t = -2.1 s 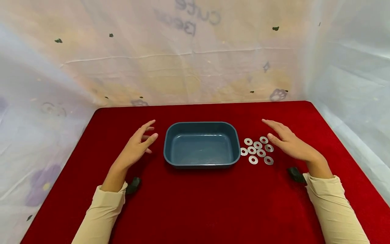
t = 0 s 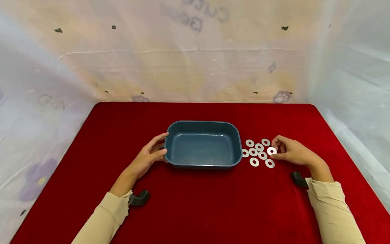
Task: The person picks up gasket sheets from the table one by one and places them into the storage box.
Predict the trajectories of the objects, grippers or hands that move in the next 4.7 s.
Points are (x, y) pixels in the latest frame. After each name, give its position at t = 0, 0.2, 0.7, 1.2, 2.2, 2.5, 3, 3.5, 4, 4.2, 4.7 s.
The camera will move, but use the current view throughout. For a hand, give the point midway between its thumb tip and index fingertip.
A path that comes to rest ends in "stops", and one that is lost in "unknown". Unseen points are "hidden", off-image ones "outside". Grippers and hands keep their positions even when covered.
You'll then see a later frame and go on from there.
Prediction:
silver metal washer gasket: (272, 151) (272, 150) (272, 151) (272, 151) (271, 147) (271, 144) (270, 140) (267, 133) (264, 134) (260, 137) (260, 139)
right hand: (270, 153) (269, 154) (269, 153) (270, 154) (269, 149) (269, 146) (268, 143) (264, 137) (262, 137) (258, 139) (258, 141)

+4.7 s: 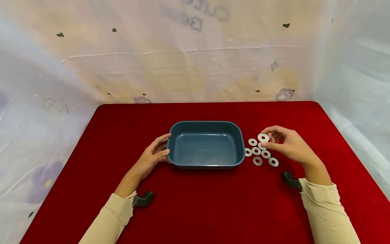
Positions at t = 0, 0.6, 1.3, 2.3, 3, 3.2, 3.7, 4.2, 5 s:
silver metal washer gasket: (263, 138) (256, 140) (252, 142) (248, 144) (243, 147) (242, 147) (240, 147) (232, 155) (229, 158)
right hand: (261, 140) (254, 142) (250, 144) (245, 147) (241, 149) (239, 150) (237, 150) (234, 148) (258, 141)

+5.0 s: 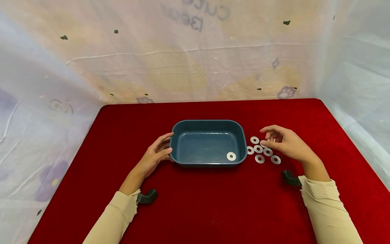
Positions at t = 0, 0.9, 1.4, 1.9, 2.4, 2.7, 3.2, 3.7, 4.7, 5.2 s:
silver metal washer gasket: (268, 152) (268, 152) (269, 150) (273, 148) (275, 148) (276, 148) (276, 148) (276, 144) (275, 137) (275, 136)
right hand: (260, 139) (267, 152) (268, 153) (272, 150) (273, 149) (271, 148) (274, 151) (274, 147) (272, 140) (272, 139)

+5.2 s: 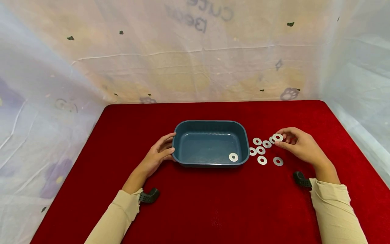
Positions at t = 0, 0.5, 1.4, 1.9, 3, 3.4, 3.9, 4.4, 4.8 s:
silver metal washer gasket: (278, 138) (276, 138) (275, 138) (274, 137) (274, 136) (273, 136) (274, 135) (270, 135) (263, 138)
right hand: (275, 140) (273, 140) (272, 140) (272, 140) (272, 139) (271, 138) (271, 138) (268, 138) (262, 140)

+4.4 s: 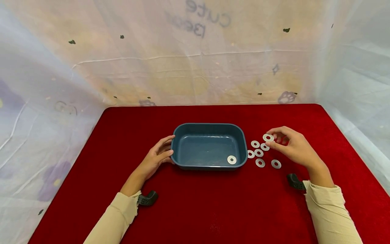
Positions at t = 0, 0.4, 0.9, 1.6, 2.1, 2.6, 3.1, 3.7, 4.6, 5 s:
silver metal washer gasket: (268, 138) (261, 140) (253, 143) (241, 148) (216, 152) stops
right hand: (266, 140) (259, 143) (250, 146) (242, 147) (244, 146) (258, 141) (255, 151) (251, 156) stops

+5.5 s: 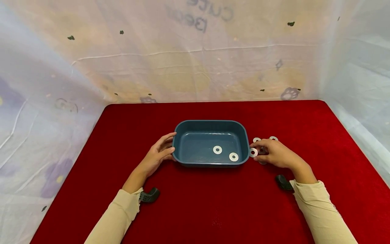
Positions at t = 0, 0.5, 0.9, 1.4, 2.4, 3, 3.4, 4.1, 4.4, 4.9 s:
silver metal washer gasket: (253, 152) (253, 153) (255, 150) (257, 147) (260, 143) (262, 140) stops
right hand: (251, 154) (251, 156) (252, 153) (254, 149) (256, 146) (258, 143) stops

